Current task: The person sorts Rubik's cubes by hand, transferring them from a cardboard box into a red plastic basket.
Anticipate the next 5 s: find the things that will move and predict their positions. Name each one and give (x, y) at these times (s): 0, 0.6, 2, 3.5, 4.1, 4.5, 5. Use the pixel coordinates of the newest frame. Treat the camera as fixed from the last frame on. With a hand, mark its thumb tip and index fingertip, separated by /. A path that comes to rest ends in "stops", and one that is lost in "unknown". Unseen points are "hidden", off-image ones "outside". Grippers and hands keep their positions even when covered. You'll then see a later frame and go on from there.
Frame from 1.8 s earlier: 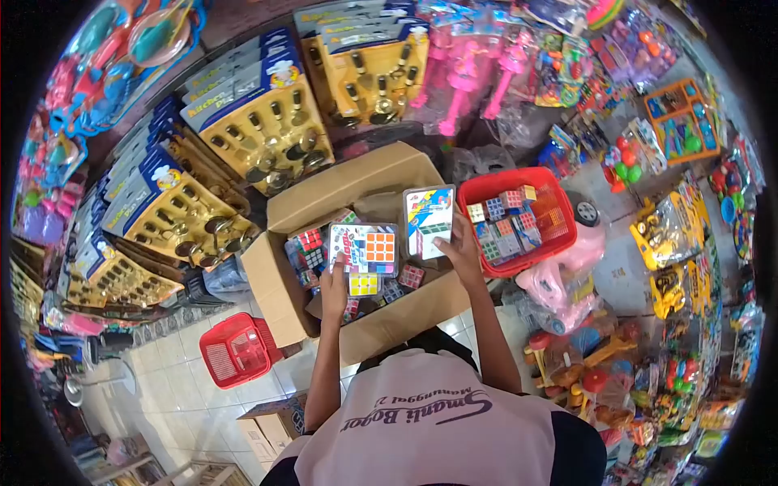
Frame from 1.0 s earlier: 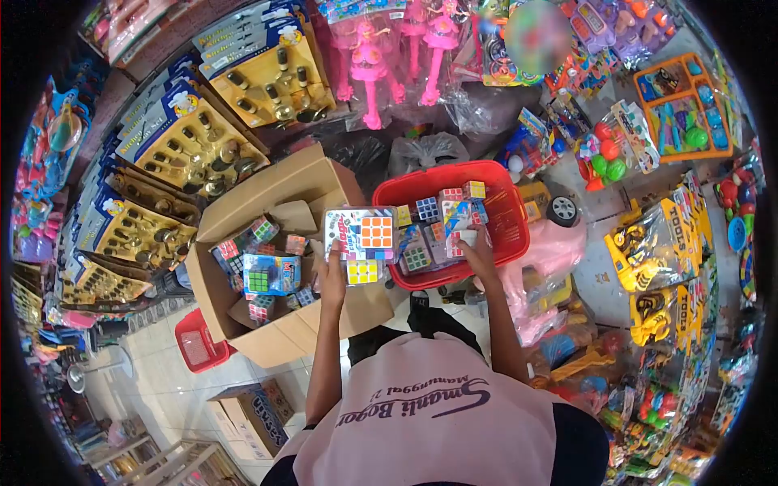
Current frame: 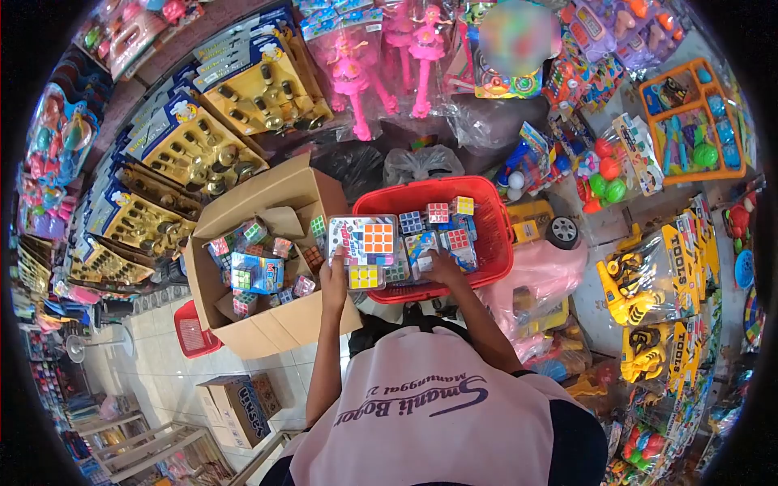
Magic cube pack with orange face: (363, 238) (423, 241) (457, 250) stops
cube pack with yellow face: (363, 271) (405, 268) (388, 226) (399, 260) (398, 259) (397, 258) (390, 261)
left hand: (336, 250)/(349, 253) (403, 246)/(400, 245) (375, 227)/(379, 217) (391, 271)/(387, 238) (389, 271)/(382, 240) (395, 267)/(386, 242) (371, 347)/(372, 346)
right hand: (420, 276)/(430, 250) (437, 264)/(438, 229) (431, 228)/(422, 228) (402, 261)/(399, 239) (403, 268)/(400, 249) (407, 270)/(407, 252) (414, 333)/(416, 337)

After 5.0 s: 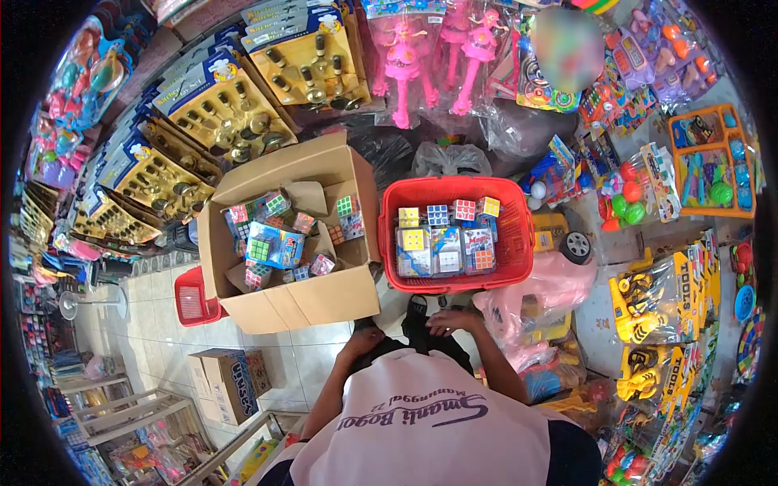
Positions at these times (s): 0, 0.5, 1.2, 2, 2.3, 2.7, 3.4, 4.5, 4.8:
clear cube pack with red and orange faces: (275, 204) (275, 204) (275, 204) (279, 210) (266, 215) (256, 232) (254, 239) (214, 260) (208, 270)
Magic cube pack with green and blue faces: (348, 216) (348, 216) (348, 216) (348, 216) (348, 216) (348, 216) (346, 221) (201, 230) (188, 246)
left hand: (383, 335)/(383, 334) (327, 353)/(329, 347) (228, 277)/(232, 271) (237, 224)/(234, 209) (234, 226)/(231, 210) (234, 224)/(240, 218) (234, 234)/(238, 228) (187, 247)/(193, 239) (187, 257)/(189, 249)
right hand: (428, 325)/(429, 329) (376, 338)/(383, 334) (246, 282)/(248, 280) (272, 217)/(274, 199) (263, 218)/(275, 206) (255, 238)/(265, 227) (345, 218)/(341, 205) (207, 232)/(228, 209) (196, 246)/(212, 221)

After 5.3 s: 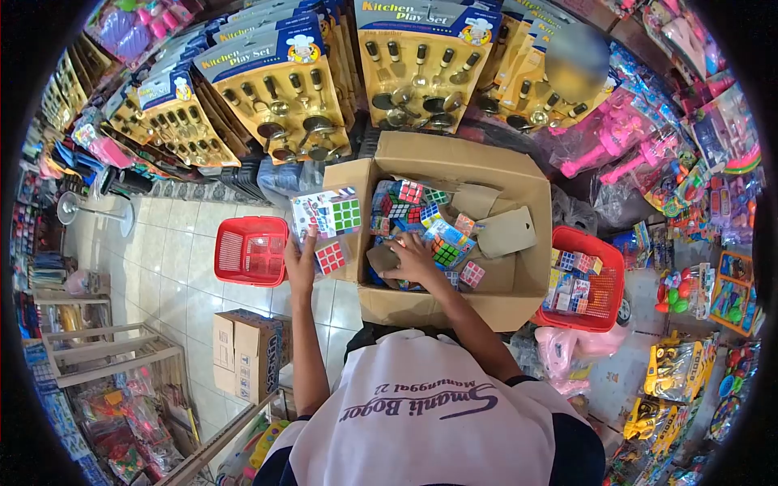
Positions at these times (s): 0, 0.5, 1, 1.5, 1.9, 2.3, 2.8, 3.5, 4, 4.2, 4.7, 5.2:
clear cube pack with red and orange faces: (326, 248) (345, 245) (348, 249) (346, 250) (348, 250) (360, 249) (374, 275) (485, 309) (554, 302) (566, 303) (569, 291) (571, 287)
Magic cube pack with green and blue faces: (328, 215) (351, 212) (356, 215) (348, 216) (349, 216) (363, 214) (382, 241) (507, 281) (575, 275) (587, 276) (588, 265) (588, 260)
Magic cube pack with red and orange faces: (428, 215) (428, 215) (428, 215) (428, 215) (457, 233) (458, 228) (528, 279) (621, 325) (673, 320) (677, 320) (664, 306) (660, 295)
left hand: (312, 231)/(311, 224) (333, 228)/(332, 221) (335, 229)/(335, 222) (330, 232)/(330, 225) (331, 231)/(332, 225) (343, 230)/(343, 222) (361, 253)/(363, 243) (485, 286)/(481, 275) (554, 285)/(541, 257) (570, 285)/(556, 258) (572, 274)/(558, 249) (571, 268)/(559, 244)
right hand: (383, 277)/(388, 245) (416, 257)/(418, 242) (427, 258)/(437, 232) (421, 265)/(430, 239) (449, 223)/(464, 209) (455, 221)/(464, 214) (506, 271)/(517, 253) (584, 310)/(568, 279) (627, 306)/(620, 286) (630, 306)/(622, 287) (613, 294)/(606, 283) (605, 290)/(599, 279)

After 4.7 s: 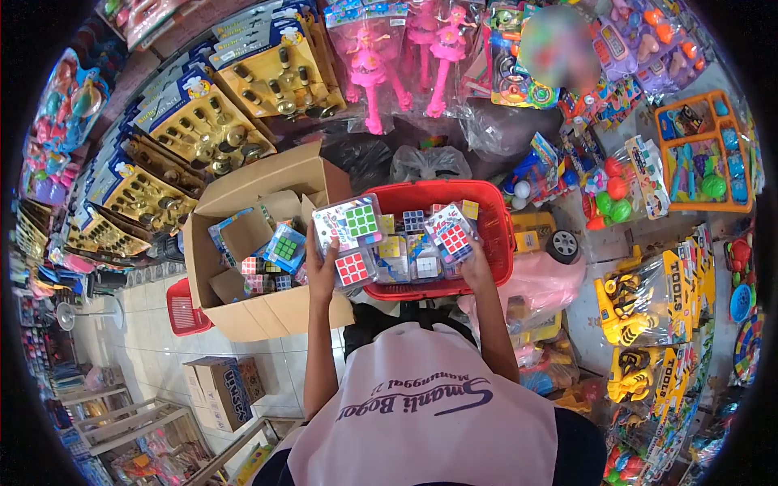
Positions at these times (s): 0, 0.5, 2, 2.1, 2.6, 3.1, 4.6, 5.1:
clear cube pack with red and orange faces: (351, 260) (354, 254) (364, 252) (366, 253) (357, 256) (360, 256) (416, 259) (397, 244)
Magic cube pack with green and blue faces: (349, 224) (352, 217) (366, 215) (366, 216) (354, 220) (358, 220) (439, 232) (476, 235)
Magic cube pack with red and orange faces: (451, 233) (448, 230) (424, 246) (423, 246) (429, 254) (424, 253) hidden (427, 254)
left hand: (335, 241)/(313, 222) (335, 235)/(314, 216) (351, 233)/(326, 211) (351, 233)/(326, 211) (340, 238)/(317, 217) (345, 239)/(322, 216) (422, 241)/(414, 206) (391, 227)/(382, 203)
right hand: (468, 237)/(463, 227) (458, 236)/(454, 226) (429, 254)/(434, 250) (426, 249)/(434, 242) (437, 257)/(433, 231) (425, 254)/(423, 229) (432, 232)/(441, 210) (487, 244)/(485, 232)

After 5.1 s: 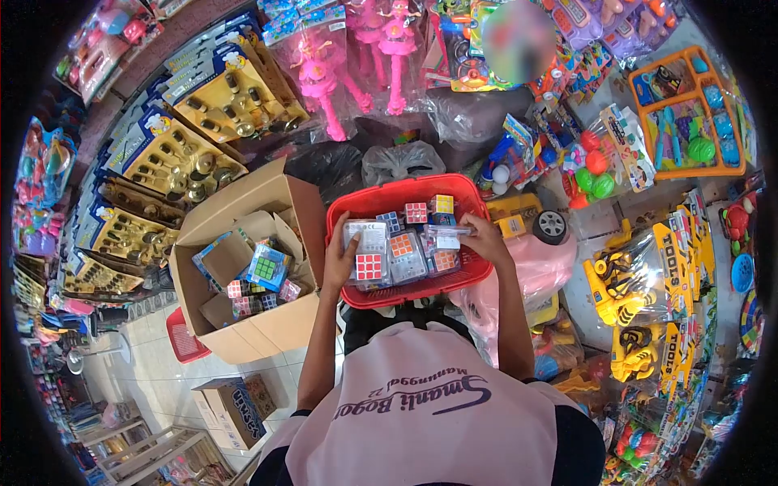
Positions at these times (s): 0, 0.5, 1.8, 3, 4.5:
Magic cube pack with green and blue faces: (447, 233) (439, 248) stops
left hand: (358, 237)/(347, 213) (351, 240)/(339, 217) (350, 242)/(336, 217) (356, 252)/(355, 239) (381, 286)/(366, 267)
right hand: (461, 239)/(458, 228) (455, 265)/(456, 259) (433, 238)/(442, 216) (374, 266)/(382, 249) (390, 280)/(389, 260)

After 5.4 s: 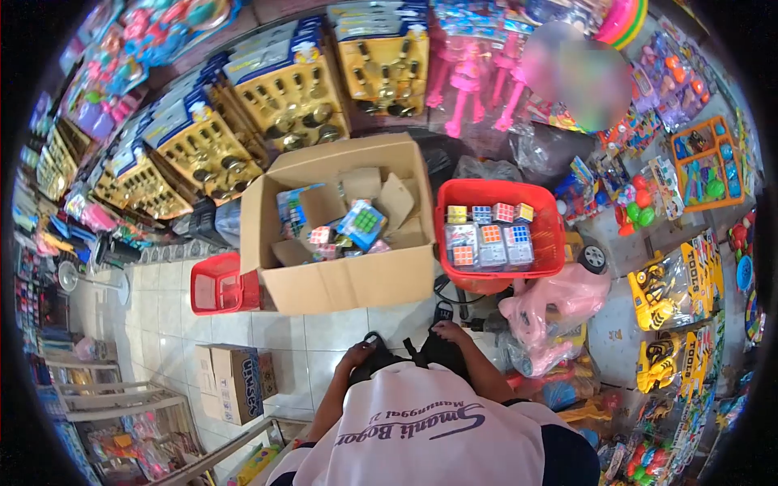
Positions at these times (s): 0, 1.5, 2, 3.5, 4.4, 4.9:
black cube on blue card: (362, 224) (350, 203) (274, 222) (281, 200) (297, 213) (327, 227)
brown cardboard piece: hidden (321, 201) (321, 201) hidden (327, 190) (355, 202)
left hand: (375, 348)/(370, 345) (309, 216)/(306, 204) (255, 211)/(276, 212) (271, 188)/(280, 190) (290, 195)/(296, 194) (324, 205)/(333, 206)
right hand: (429, 329)/(432, 327) (350, 211)/(358, 191) (284, 226)/(264, 216) (316, 182)/(320, 179) (333, 181)/(338, 182) (366, 202)/(359, 204)

